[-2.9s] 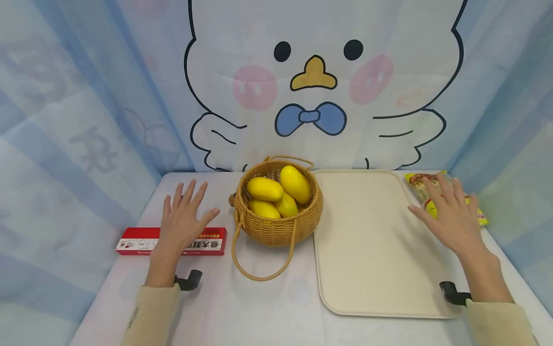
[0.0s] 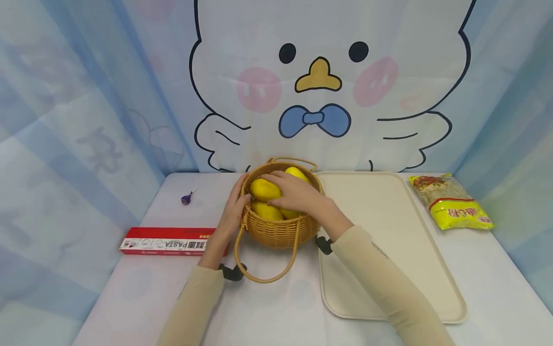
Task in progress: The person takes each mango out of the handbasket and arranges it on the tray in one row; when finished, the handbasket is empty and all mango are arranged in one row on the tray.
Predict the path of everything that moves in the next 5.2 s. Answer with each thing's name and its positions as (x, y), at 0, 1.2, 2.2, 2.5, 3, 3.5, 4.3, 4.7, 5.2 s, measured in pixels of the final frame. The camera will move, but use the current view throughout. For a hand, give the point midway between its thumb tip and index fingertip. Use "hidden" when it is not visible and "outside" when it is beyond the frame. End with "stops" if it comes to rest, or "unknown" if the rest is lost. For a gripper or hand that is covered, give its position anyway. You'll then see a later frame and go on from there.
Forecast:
yellow mango: (266, 189) (263, 190) (295, 176) (312, 170) (335, 170) (334, 182) stops
right hand: (267, 190) (264, 190) (297, 177) (312, 172) (336, 170) (335, 182) (328, 181) (330, 181) (334, 172)

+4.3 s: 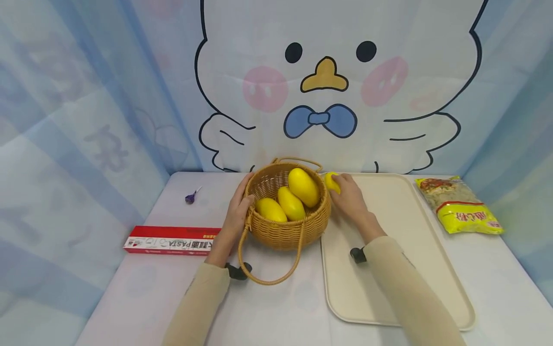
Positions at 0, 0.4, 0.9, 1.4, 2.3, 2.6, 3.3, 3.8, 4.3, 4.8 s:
yellow mango: (303, 187) (303, 187) (303, 187) (303, 187) (300, 189) (300, 189) (302, 195) (305, 200) (305, 207) (305, 210)
right hand: (333, 182) (335, 182) (339, 173) (330, 165) (288, 176) (284, 178) (287, 183) (291, 188) (292, 194) (305, 204)

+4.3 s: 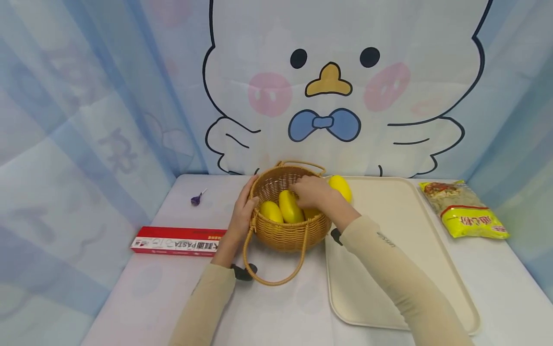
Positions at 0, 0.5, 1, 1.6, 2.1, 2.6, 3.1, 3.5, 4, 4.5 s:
yellow mango: (309, 209) (310, 211) (309, 210) (306, 209) (304, 202) (309, 188) (324, 171) (342, 168) (357, 173) (364, 182)
right hand: (296, 196) (309, 207) (311, 207) (306, 203) (305, 195) (315, 185) (330, 171) (346, 169) (362, 174) (368, 183)

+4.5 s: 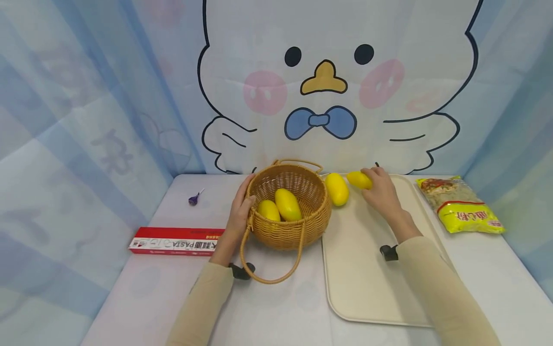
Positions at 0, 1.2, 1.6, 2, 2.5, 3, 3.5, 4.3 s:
right hand: (365, 180) (358, 191) (355, 192) (357, 190) (355, 189) (340, 187) (328, 182) (297, 184)

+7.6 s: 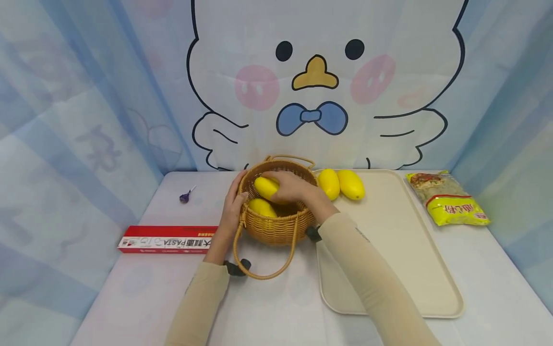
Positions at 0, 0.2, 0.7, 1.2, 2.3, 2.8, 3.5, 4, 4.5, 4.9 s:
yellow mango: (269, 189) (266, 186) (269, 172) (278, 161) (318, 160) (340, 162) (363, 170) (372, 178) stops
right hand: (269, 186) (267, 183) (270, 171) (279, 161) (320, 159) (342, 162) (365, 169) (373, 177) stops

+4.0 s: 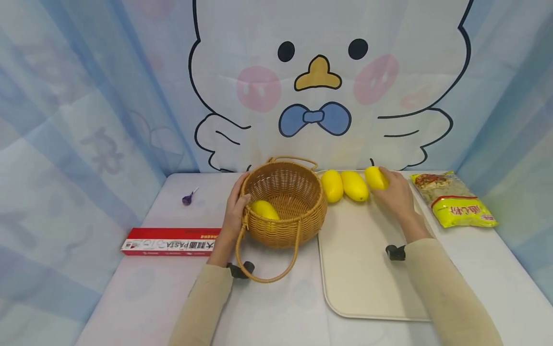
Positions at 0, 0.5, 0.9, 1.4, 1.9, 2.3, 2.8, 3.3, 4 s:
right hand: (377, 178) (380, 181) (379, 181) (378, 182) (379, 176) (365, 168) (337, 165) (307, 179) (276, 193)

